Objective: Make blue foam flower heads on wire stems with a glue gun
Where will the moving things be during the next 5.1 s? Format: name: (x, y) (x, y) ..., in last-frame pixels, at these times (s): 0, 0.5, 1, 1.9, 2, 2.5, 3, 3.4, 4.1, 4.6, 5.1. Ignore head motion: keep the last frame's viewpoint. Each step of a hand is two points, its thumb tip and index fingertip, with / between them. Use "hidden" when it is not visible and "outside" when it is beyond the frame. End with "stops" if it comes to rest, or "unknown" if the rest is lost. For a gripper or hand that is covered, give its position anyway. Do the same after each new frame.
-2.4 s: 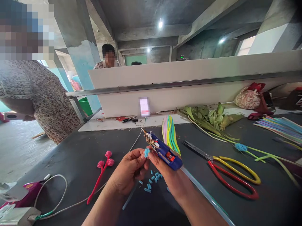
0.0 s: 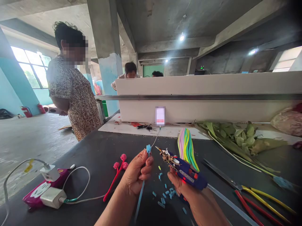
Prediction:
blue hot glue gun: hidden (184, 179) (187, 174) (184, 176) (184, 175) (183, 176) (184, 175) (184, 175) (187, 176) (194, 173) (182, 165)
blue flower head on blue stem: (148, 151) (149, 153) (151, 151) (152, 151) (152, 151) (153, 152) (153, 152) (154, 153) (155, 153) (159, 156) (140, 147)
left hand: (148, 151)/(149, 154) (149, 153)/(147, 161) (149, 152)/(149, 156) (154, 153)/(152, 158) (155, 153)/(152, 158) (155, 155)/(152, 159) (156, 156)/(153, 159) (157, 156)/(153, 160) (157, 156)/(154, 159) (160, 159)/(157, 164) (140, 151)/(140, 156)

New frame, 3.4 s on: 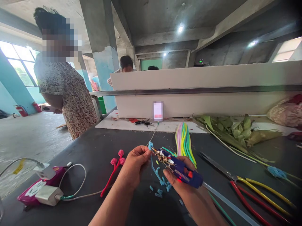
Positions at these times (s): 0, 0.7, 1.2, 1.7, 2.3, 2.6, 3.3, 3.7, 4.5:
blue hot glue gun: (181, 169) (183, 169) (191, 167) (178, 158) (158, 168) (152, 178) (182, 156) (189, 156) (189, 157)
blue flower head on blue stem: (151, 148) (151, 147) (155, 150) (135, 142) (127, 142) (127, 144) (145, 149) (163, 154) (164, 157)
left hand: (153, 150)/(149, 155) (154, 150)/(150, 154) (156, 154)/(154, 159) (135, 146)/(136, 151) (125, 146)/(127, 151) (125, 149)/(126, 153) (144, 151)/(141, 157) (162, 157)/(159, 160) (166, 160)/(163, 163)
right hand: (166, 168)/(174, 166) (167, 167)/(174, 163) (175, 163)/(179, 160) (170, 162)/(174, 155) (159, 174)/(155, 164) (157, 184)/(152, 173) (168, 162)/(169, 162) (170, 157)/(171, 157) (170, 156)/(172, 154)

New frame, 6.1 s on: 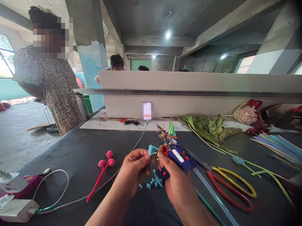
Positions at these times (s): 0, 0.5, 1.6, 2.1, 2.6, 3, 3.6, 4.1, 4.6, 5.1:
blue hot glue gun: (176, 154) (172, 153) (175, 155) (174, 155) (163, 156) (167, 156) (169, 156) (165, 163) stops
blue flower head on blue stem: (151, 151) (153, 152) (150, 151) (148, 150) (148, 148) (148, 148) (133, 139) (135, 140) stops
left hand: (152, 155)/(151, 160) (154, 157)/(152, 161) (151, 154)/(148, 157) (149, 153)/(147, 155) (148, 154)/(145, 155) (149, 154)/(150, 155) (134, 144)/(132, 147) (136, 145)/(133, 147) stops
right hand: (160, 152)/(161, 153) (158, 154)/(159, 149) (159, 153)/(162, 150) (159, 153)/(163, 150) (150, 155)/(154, 150) (152, 157)/(154, 150) (155, 156)/(154, 157) (148, 163)/(156, 158) (149, 163)/(156, 158) (148, 165)/(155, 161)

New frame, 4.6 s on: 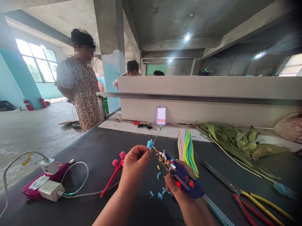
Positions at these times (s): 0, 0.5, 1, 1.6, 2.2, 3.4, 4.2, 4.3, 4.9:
blue hot glue gun: (181, 176) (182, 177) (180, 174) (195, 170) (174, 165) (176, 166) (168, 171) (165, 172) (192, 153)
blue flower head on blue stem: (150, 146) (151, 146) (149, 145) (151, 146) (148, 148) (142, 144) (143, 144) (143, 145) (156, 152)
left hand: (149, 151)/(148, 153) (151, 151)/(149, 152) (149, 150)/(148, 152) (152, 151)/(151, 158) (148, 151)/(147, 158) (142, 148)/(141, 152) (143, 149)/(142, 156) (143, 150)/(143, 156) (157, 157)/(155, 165)
right hand: (163, 172)/(171, 167) (163, 174)/(170, 171) (164, 174)/(168, 166) (185, 169)/(183, 161) (172, 173)/(172, 159) (174, 175)/(171, 157) (171, 180)/(165, 162) (169, 181)/(163, 165) (177, 157)/(185, 144)

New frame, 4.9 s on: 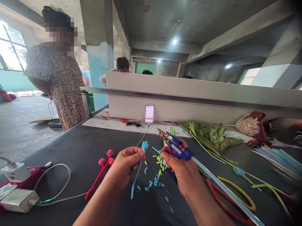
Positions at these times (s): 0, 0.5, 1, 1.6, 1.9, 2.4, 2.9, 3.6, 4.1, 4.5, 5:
blue hot glue gun: (176, 146) (176, 152) (175, 152) (176, 153) (175, 153) (176, 154) (177, 151) (175, 153) (172, 154) (170, 155) (173, 154)
blue flower head on blue stem: (144, 148) (153, 153) (154, 155) (154, 155) (153, 154) (154, 154) (150, 153) (153, 156) stops
left hand: (146, 152)/(143, 159) (153, 160)/(151, 162) (152, 161)/(151, 163) (151, 161)/(151, 164) (151, 161)/(151, 162) (152, 161)/(151, 163) (153, 157)/(150, 161) (156, 161)/(152, 166) (155, 161)/(152, 164) (154, 161)/(151, 165) (152, 163)/(152, 165)
right hand: (163, 151)/(170, 138) (162, 152)/(170, 141) (163, 152)/(171, 142) (162, 152)/(170, 144) (162, 152)/(170, 143) (163, 152)/(171, 143) (166, 150)/(175, 141) (161, 152)/(170, 142) (159, 156)/(168, 142) (159, 155)/(167, 142) (161, 154)/(170, 143)

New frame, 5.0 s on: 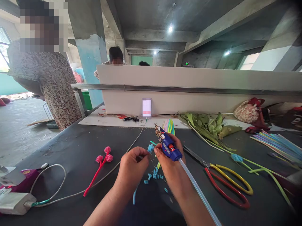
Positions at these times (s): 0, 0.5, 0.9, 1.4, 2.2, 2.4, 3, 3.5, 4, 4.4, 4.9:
blue hot glue gun: (169, 146) (169, 144) (173, 144) (168, 148) (167, 148) (164, 151) (182, 143) (199, 138) (202, 136) (196, 136) (190, 138)
blue flower head on blue stem: (150, 149) (151, 150) (151, 151) (150, 150) (150, 150) (148, 152) (164, 143) (183, 138) (186, 136) (181, 136) (175, 138)
left hand: (149, 157)/(149, 159) (149, 157)/(150, 160) (153, 157)/(149, 161) (150, 156)/(148, 163) (147, 151)/(143, 150) (145, 150)/(140, 151) (135, 142)/(134, 145) (144, 177)/(150, 181) (151, 174)/(154, 178) (153, 173)/(155, 174) (154, 168)/(158, 164)
right hand: (157, 147)/(166, 135) (159, 147)/(165, 137) (162, 144)/(168, 135) (155, 151)/(153, 147) (152, 150)/(162, 138) (148, 153)/(160, 139) (166, 145)/(170, 139) (186, 140)/(188, 144) (187, 139)/(193, 146) (182, 140)/(187, 143) (176, 141)/(179, 144)

